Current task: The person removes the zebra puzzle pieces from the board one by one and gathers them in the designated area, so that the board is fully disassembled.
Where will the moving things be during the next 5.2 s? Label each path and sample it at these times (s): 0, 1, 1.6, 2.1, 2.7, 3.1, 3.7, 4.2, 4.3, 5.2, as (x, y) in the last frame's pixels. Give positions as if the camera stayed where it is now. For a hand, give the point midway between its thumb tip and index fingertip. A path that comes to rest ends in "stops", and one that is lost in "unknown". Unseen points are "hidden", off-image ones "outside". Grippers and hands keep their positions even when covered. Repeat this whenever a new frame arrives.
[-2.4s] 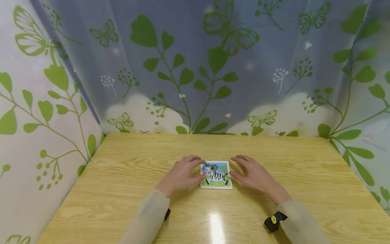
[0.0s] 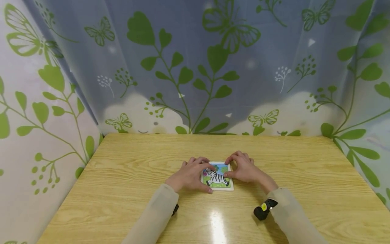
blue sky and tree puzzle piece: (224, 168) (224, 168) (224, 169) (224, 168) (224, 165) (228, 165) (250, 162) (259, 162) (260, 162) hidden
right hand: (223, 167) (224, 166) (224, 166) (224, 165) (226, 163) (230, 161) (250, 158) (259, 159) (259, 159) (252, 161)

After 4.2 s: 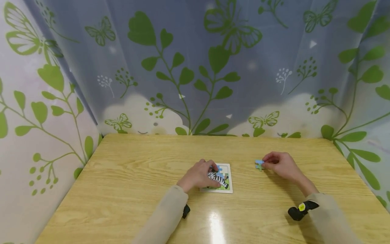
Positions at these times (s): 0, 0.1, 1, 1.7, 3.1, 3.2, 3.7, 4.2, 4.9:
zebra rump and tail puzzle piece: (224, 178) (224, 178) (224, 178) (224, 178) (224, 178) (224, 178) (224, 176) (225, 174) (261, 172)
right hand: (259, 161) (259, 161) (252, 163) (231, 172) (225, 174) (226, 174) (226, 173) (229, 169) (261, 166)

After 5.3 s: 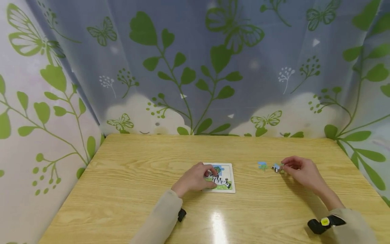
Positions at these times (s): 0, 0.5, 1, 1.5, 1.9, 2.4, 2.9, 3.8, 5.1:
zebra hind leg puzzle piece: (228, 185) (228, 185) (228, 185) (228, 185) (228, 185) (228, 183) (228, 183) (227, 182) (280, 172)
right hand: (277, 163) (276, 162) (274, 162) (252, 168) (236, 175) (227, 179) (225, 180) (228, 177) (278, 165)

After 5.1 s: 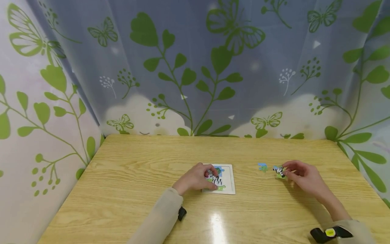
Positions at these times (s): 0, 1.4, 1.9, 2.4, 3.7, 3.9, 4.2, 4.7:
zebra hind leg puzzle piece: (280, 174) (291, 168) stops
left hand: (216, 180) (216, 179) (213, 170) stops
right hand: (279, 166) (286, 162) (259, 162) (231, 166) (223, 168) (223, 168) (222, 167) (229, 164)

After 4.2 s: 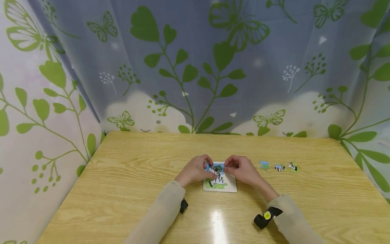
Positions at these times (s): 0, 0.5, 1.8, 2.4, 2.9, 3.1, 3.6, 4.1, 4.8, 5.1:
zebra mane and sky puzzle piece: (219, 168) (225, 165) (268, 178) stops
left hand: (214, 168) (214, 168) (214, 176) stops
right hand: (223, 165) (230, 162) (269, 174) (270, 174) (254, 170) (242, 170) (222, 170) (219, 171) stops

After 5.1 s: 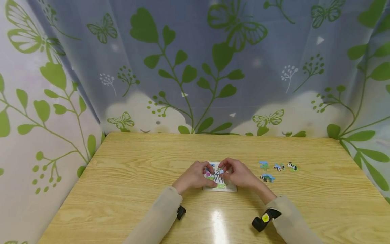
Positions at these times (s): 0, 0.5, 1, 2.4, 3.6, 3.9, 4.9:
zebra striped body puzzle piece: (219, 176) (219, 176) (223, 171) (283, 180) stops
right hand: (219, 169) (219, 168) (223, 163) (279, 172) (271, 168) (250, 169) (222, 181)

